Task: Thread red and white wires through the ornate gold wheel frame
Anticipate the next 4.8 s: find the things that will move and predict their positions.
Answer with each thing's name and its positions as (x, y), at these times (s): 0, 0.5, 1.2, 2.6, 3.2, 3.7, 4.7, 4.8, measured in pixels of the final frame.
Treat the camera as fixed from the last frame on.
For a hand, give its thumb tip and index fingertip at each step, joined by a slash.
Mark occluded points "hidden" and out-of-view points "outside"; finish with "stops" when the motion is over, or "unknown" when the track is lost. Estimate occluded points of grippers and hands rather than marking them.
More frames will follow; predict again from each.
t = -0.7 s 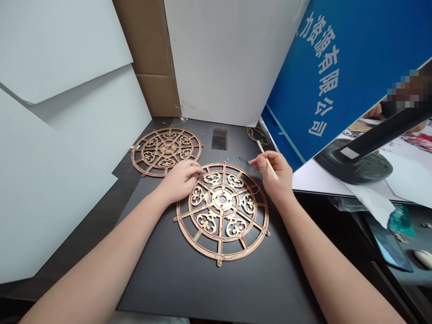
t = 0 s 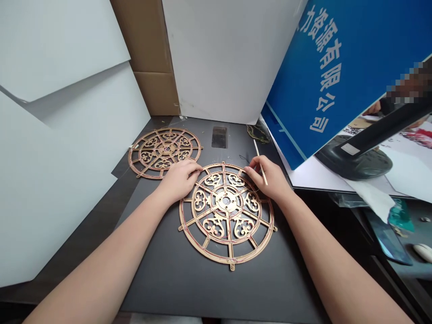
ornate gold wheel frame: (226, 202) (230, 209) (227, 214) (222, 213) (222, 212) (220, 217) (225, 211) (225, 212)
thin wooden stick: (261, 162) (256, 166) (261, 158) (208, 233) (191, 239) (179, 247) (185, 243) (185, 244)
right hand: (245, 169)/(251, 169) (243, 175)/(247, 173) (256, 159)/(250, 154) (212, 234)/(226, 230) (211, 232)/(221, 235) (210, 232)/(216, 236) (211, 233)/(223, 237) (212, 233)/(223, 237)

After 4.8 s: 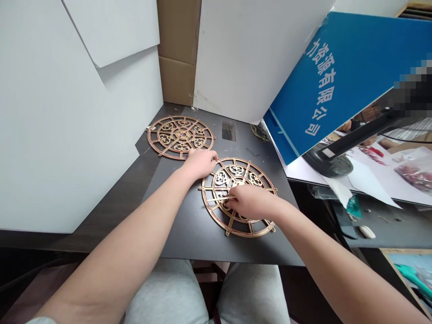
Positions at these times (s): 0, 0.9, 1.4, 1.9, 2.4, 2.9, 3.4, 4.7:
ornate gold wheel frame: (238, 189) (245, 184) (247, 184) (246, 183) (245, 184) (245, 184) (248, 182) (244, 182)
thin wooden stick: (226, 197) (238, 168) (267, 151) (247, 171) (242, 173) (242, 173) (255, 165) (256, 198)
red and white wires: hidden (224, 175) (224, 174) (224, 170) (221, 170) (221, 171) (223, 167) (216, 156)
left hand: (214, 160)/(216, 163) (224, 177)/(230, 176) (229, 177)/(225, 179) (230, 173)/(225, 176) (229, 172)/(223, 176) (230, 172)/(222, 177) (232, 171)/(223, 176) (242, 199)/(239, 177)
right hand: (230, 202)/(239, 205) (241, 167)/(237, 172) (260, 147)/(260, 159) (242, 166)/(245, 171) (236, 173)/(234, 168) (236, 173)/(232, 167) (248, 167)/(247, 168) (259, 194)/(254, 198)

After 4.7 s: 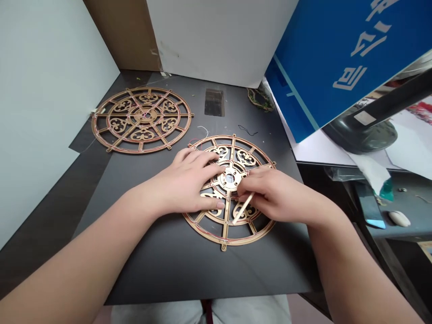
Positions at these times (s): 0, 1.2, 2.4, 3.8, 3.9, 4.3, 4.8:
thin wooden stick: (246, 203) (250, 209) (254, 190) (242, 185) (239, 187) (281, 142) (248, 169)
red and white wires: (198, 138) (198, 138) (198, 138) (202, 134) (203, 134) (217, 164) (215, 162)
left hand: (225, 207)/(224, 171) (227, 211)/(230, 168) (228, 210)/(229, 168) (231, 198)/(233, 192) (233, 195)/(232, 194) (232, 187)/(225, 188) (227, 185)/(220, 188)
right hand: (252, 196)/(243, 203) (254, 198)/(240, 205) (249, 187)/(241, 191) (239, 185)/(235, 188) (237, 185)/(234, 189) (267, 143)/(263, 155) (245, 179)/(246, 176)

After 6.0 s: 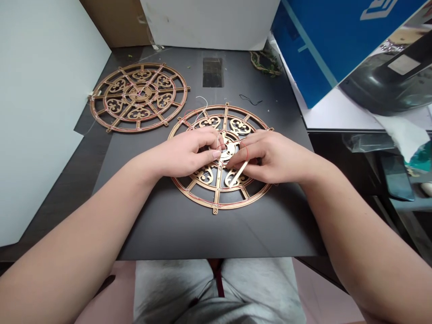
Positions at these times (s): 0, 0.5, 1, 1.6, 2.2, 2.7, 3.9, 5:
thin wooden stick: (241, 170) (241, 168) (241, 168) (241, 168) (242, 169) (241, 169) (252, 148) (235, 151)
red and white wires: (218, 139) (217, 140) (217, 140) (217, 140) (218, 138) (221, 141) (210, 129) (202, 131)
left hand: (222, 154)/(216, 161) (220, 156)/(213, 163) (217, 156)/(210, 163) (219, 158)/(215, 163) (224, 167)/(222, 170) (225, 165)/(222, 170) (223, 143)/(219, 148) (223, 142)/(219, 134)
right hand: (244, 166)/(228, 172) (242, 167)/(228, 172) (243, 166)/(228, 172) (242, 167)/(227, 173) (244, 168)/(227, 173) (243, 168)/(228, 174) (244, 150)/(241, 152) (222, 147)/(223, 149)

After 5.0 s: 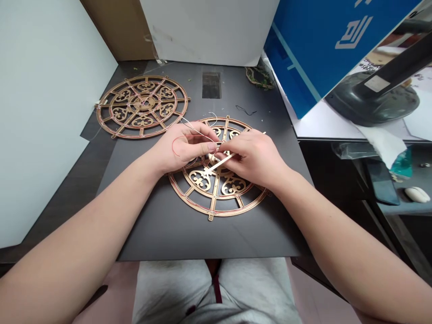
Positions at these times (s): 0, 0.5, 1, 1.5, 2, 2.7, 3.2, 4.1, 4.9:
ornate gold wheel frame: (221, 158) (221, 157) (221, 158) (220, 158) (220, 157) (224, 156) (228, 162) (229, 167) (230, 168)
thin wooden stick: (231, 157) (229, 155) (231, 158) (231, 158) (231, 158) (222, 169) (223, 173) (218, 170) (217, 170)
red and white wires: (201, 138) (195, 145) (198, 161) (197, 166) (185, 153) (182, 168) (197, 198) (188, 179) (189, 177)
left hand: (220, 148)/(217, 141) (213, 162)/(221, 145) (217, 161)/(218, 148) (218, 162)/(219, 149) (213, 155)/(211, 144) (206, 158)/(214, 145) (207, 166)/(217, 154) (205, 181)/(216, 159) (205, 181)/(215, 159)
right hand: (219, 153)/(220, 155) (228, 154)/(222, 155) (229, 156)/(223, 157) (224, 158)/(223, 158) (229, 158)/(226, 158) (217, 168)/(211, 168) (219, 169)/(215, 171) stops

